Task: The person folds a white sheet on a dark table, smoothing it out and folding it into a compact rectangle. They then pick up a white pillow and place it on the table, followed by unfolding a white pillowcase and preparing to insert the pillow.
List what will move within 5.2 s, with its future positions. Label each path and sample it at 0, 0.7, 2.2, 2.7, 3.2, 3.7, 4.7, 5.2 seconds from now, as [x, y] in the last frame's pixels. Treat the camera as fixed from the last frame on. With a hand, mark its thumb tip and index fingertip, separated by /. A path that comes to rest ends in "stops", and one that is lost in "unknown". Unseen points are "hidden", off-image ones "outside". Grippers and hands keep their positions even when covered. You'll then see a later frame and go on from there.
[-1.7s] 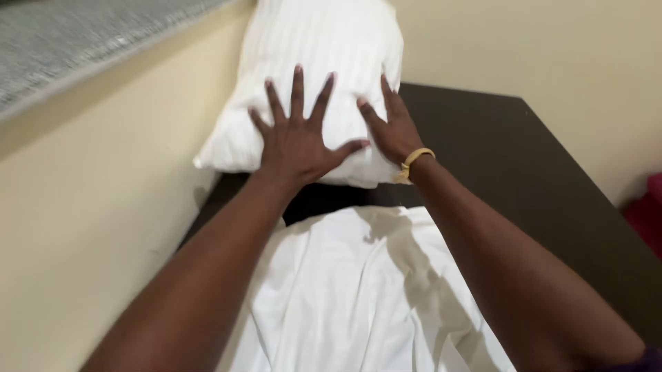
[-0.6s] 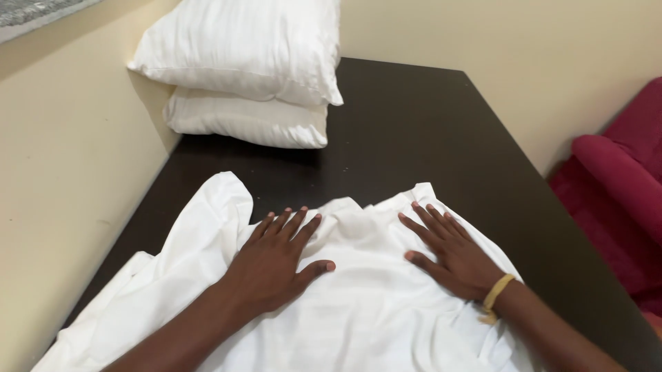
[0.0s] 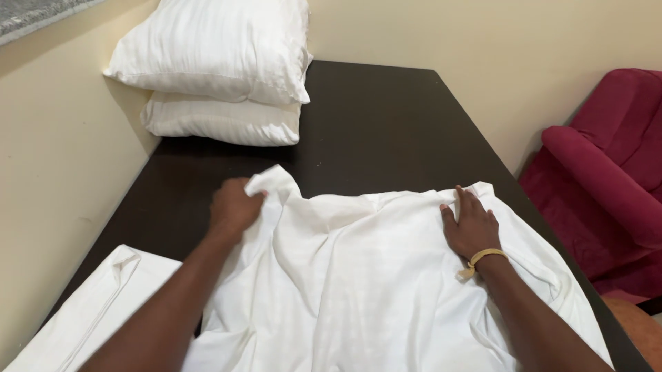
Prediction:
white striped pillowcase: [372, 295] [386, 309] [406, 285] [389, 298] [385, 313] [370, 284] [367, 279] [358, 279]
left hand: [265, 191]/[252, 182] [276, 268]/[237, 226] outside/[202, 310] outside/[178, 343] [159, 371]/[130, 314] [293, 200]/[266, 170] [254, 171]/[247, 171] [414, 268]/[411, 230]
right hand: [445, 208]/[460, 187] [480, 263]/[489, 232] [285, 299]/[293, 239] outside/[408, 366] [378, 316]/[365, 272] [449, 210]/[447, 173] [477, 188]/[483, 180] [470, 212]/[478, 188]

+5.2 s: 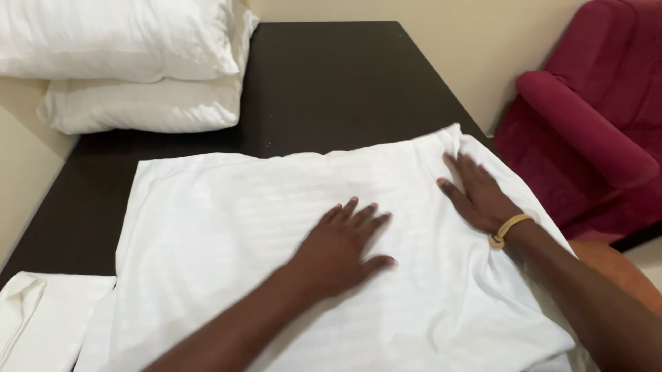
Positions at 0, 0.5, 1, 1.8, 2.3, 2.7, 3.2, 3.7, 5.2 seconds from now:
white striped pillowcase: [326, 269] [338, 258] [360, 279] [379, 285] [390, 304] [399, 319] [373, 282] [368, 277] [415, 252]
left hand: [385, 251]/[379, 206] [416, 267]/[403, 211] outside outside outside outside [260, 296]/[214, 246] [251, 326]/[245, 275] [563, 207]/[567, 205]
right hand: [449, 175]/[457, 146] [539, 308]/[547, 287] outside outside outside outside [575, 259]/[560, 224] [532, 260]/[527, 220] [611, 233]/[609, 226]

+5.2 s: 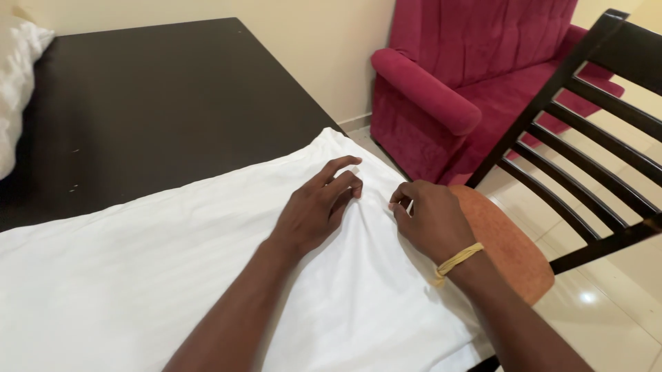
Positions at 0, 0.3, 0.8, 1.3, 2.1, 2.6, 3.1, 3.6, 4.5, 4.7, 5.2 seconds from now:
white striped pillowcase: [222, 284] [222, 289] [225, 299] [267, 283] [273, 292] [268, 280] [260, 279] [246, 295] [219, 312] [238, 297] [264, 277]
left hand: [350, 197]/[350, 196] [352, 196]/[350, 195] [337, 201]/[372, 175] [363, 171]/[376, 172] [361, 174]/[362, 157] [323, 147]/[321, 141] [390, 176]/[351, 152] [337, 218]/[292, 185] [287, 198]/[257, 179] [326, 166]/[279, 144] [376, 143]/[340, 124]
right hand: [398, 208]/[398, 202] [389, 225]/[375, 212] [440, 303]/[451, 291] [474, 293]/[482, 289] [468, 309]/[468, 306] [450, 306]/[443, 284] [412, 316]/[409, 266] [435, 322]/[434, 280] [453, 271]/[477, 260] [461, 267]/[480, 261] [478, 301]/[511, 286]

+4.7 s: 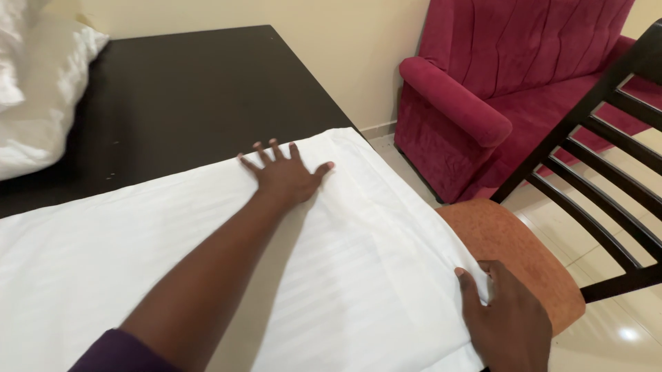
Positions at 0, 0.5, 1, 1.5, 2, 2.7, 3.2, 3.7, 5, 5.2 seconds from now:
white striped pillowcase: [238, 284] [265, 268] [261, 264] [199, 302] [162, 316] [128, 328] [152, 315] [154, 318] [200, 252] [193, 255]
left hand: [332, 165]/[290, 142] [384, 145]/[350, 125] [351, 120]/[346, 114] [248, 106]/[260, 116] [219, 137]/[226, 101] [286, 235]/[265, 191] [310, 201]/[288, 167] [324, 195]/[301, 160] [186, 189]/[164, 155] [143, 207]/[111, 172]
right hand: [461, 273]/[483, 269] [479, 310]/[518, 299] [459, 314]/[472, 317] [315, 334]/[312, 287] outside/[252, 309] [301, 334]/[312, 273] [290, 308]/[314, 249] [313, 325]/[332, 262] [295, 138]/[305, 115] [280, 152]/[276, 133]

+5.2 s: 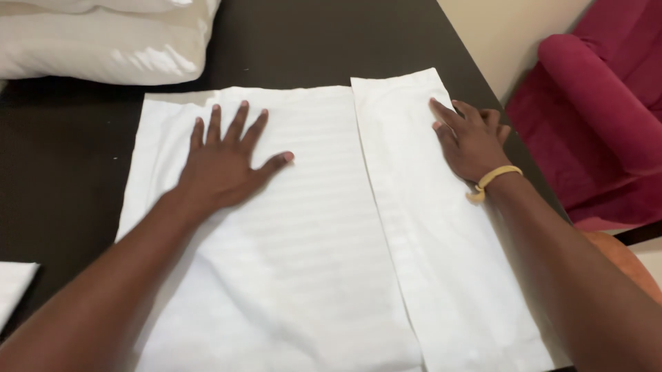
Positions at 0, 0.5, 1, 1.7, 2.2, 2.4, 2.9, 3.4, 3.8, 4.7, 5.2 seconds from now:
white striped pillowcase: [316, 222] [314, 242] [315, 238] [303, 309] outside outside outside [313, 363] [322, 364] [327, 266] [329, 272]
left hand: [289, 159]/[258, 111] [181, 135]/[181, 108] [188, 125]/[184, 103] [168, 259]/[140, 222] outside outside outside [272, 335]/[245, 269] [256, 350]/[186, 265] [396, 277]/[370, 199] [225, 276]/[189, 204]
right hand: [434, 132]/[432, 106] [434, 112]/[462, 105] [433, 113]/[442, 89] [497, 175]/[491, 147] [607, 371]/[584, 345] outside/[588, 364] outside [428, 308]/[440, 244] [460, 287]/[490, 230] [390, 221]/[412, 175] [385, 224]/[409, 178]

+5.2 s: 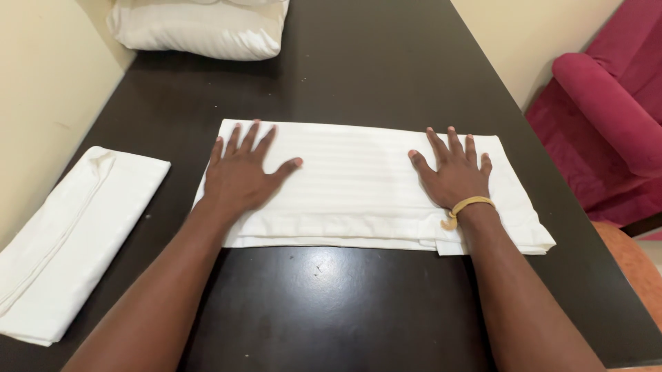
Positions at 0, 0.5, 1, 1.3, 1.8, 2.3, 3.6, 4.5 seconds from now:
white striped pillowcase: [367, 186] [358, 188] [352, 185] [348, 186] [349, 188] [351, 197] [345, 195] [352, 197]
left hand: [305, 166]/[279, 127] [345, 179]/[321, 140] [344, 174]/[320, 140] [331, 168]/[308, 132] [343, 180]/[312, 133] [292, 156]/[264, 124] [386, 237]/[383, 229] [285, 163]/[262, 135]
right hand: [410, 157]/[430, 130] [365, 170]/[370, 141] [364, 168]/[368, 137] [371, 164]/[378, 133] [382, 167]/[390, 136] [420, 159]/[437, 136] [387, 164]/[407, 135] [388, 164]/[405, 137]

